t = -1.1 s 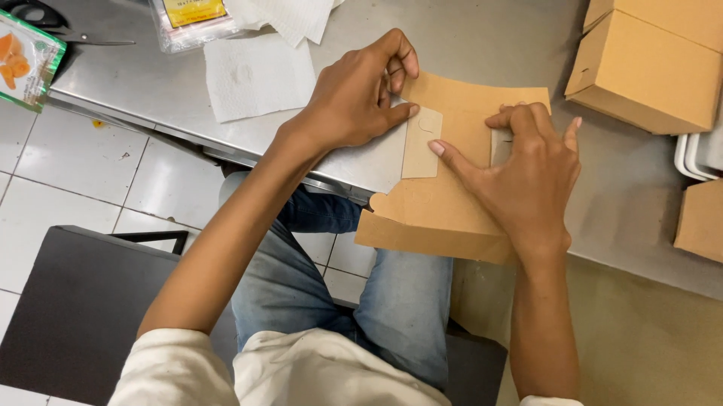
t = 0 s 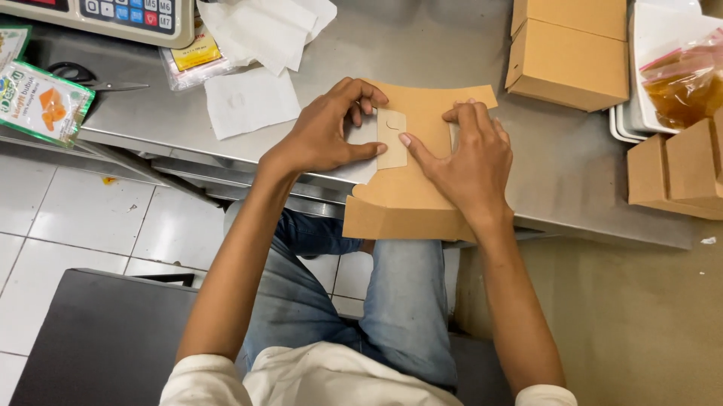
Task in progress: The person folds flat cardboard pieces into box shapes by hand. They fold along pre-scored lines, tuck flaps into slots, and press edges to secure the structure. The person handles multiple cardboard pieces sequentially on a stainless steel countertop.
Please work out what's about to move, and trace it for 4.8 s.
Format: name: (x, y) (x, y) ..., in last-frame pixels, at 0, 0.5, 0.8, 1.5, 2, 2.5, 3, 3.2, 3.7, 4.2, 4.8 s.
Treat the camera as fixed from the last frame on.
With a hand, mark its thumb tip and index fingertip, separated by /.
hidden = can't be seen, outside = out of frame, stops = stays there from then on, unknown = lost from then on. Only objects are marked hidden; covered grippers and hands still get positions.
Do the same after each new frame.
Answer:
left hand: (376, 154)/(383, 104) (379, 124)/(374, 88) (379, 113)/(374, 84) (382, 168)/(386, 97) (380, 138)/(380, 93) (381, 114)/(374, 76) (389, 121)/(377, 75) (384, 153)/(386, 87) (380, 157)/(385, 89) (375, 120)/(380, 82) (410, 138)/(374, 105)
right hand: (407, 142)/(444, 121) (405, 135)/(445, 121) (405, 134)/(445, 119) (405, 135)/(445, 121) (405, 135)/(446, 120) (405, 135)/(445, 119) (407, 134)/(447, 119) (408, 135)/(446, 121) (409, 140)/(443, 119) (408, 140)/(441, 119) (447, 132)/(440, 123)

